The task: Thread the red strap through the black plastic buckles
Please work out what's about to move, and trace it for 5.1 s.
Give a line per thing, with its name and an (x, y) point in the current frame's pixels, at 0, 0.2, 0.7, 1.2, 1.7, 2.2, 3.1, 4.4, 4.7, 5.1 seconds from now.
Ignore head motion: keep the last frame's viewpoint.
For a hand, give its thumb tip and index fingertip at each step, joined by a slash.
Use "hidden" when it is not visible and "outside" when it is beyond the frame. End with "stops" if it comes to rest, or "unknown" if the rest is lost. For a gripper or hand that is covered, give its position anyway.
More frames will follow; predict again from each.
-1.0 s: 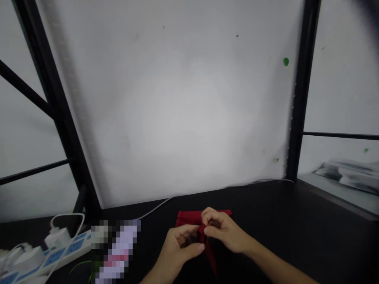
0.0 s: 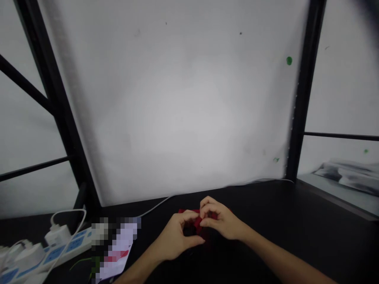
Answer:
red strap with black buckle: (200, 226) (202, 233) (199, 228) (197, 228) (195, 225) (196, 222) (192, 205) (197, 205) stops
plain red strap: (193, 220) (193, 220) (193, 220) (193, 220) (193, 220) (193, 220) (193, 220) (200, 225) (195, 223) (195, 227)
left hand: (207, 246)/(207, 229) (207, 248)/(206, 233) (200, 235)/(199, 220) (203, 241)/(198, 222) (198, 233)/(199, 217) (197, 230)/(196, 216) (185, 207)/(187, 202) (199, 233)/(205, 222) (190, 229)/(193, 220) (196, 232)/(197, 224)
right hand: (200, 226)/(202, 224) (200, 229)/(201, 227) (201, 230)/(205, 235) (201, 225)/(199, 226) (197, 222)/(201, 231) (204, 216)/(204, 220) (197, 203)/(197, 200) (200, 240)/(197, 211) (206, 236)/(212, 224) (212, 257)/(209, 240)

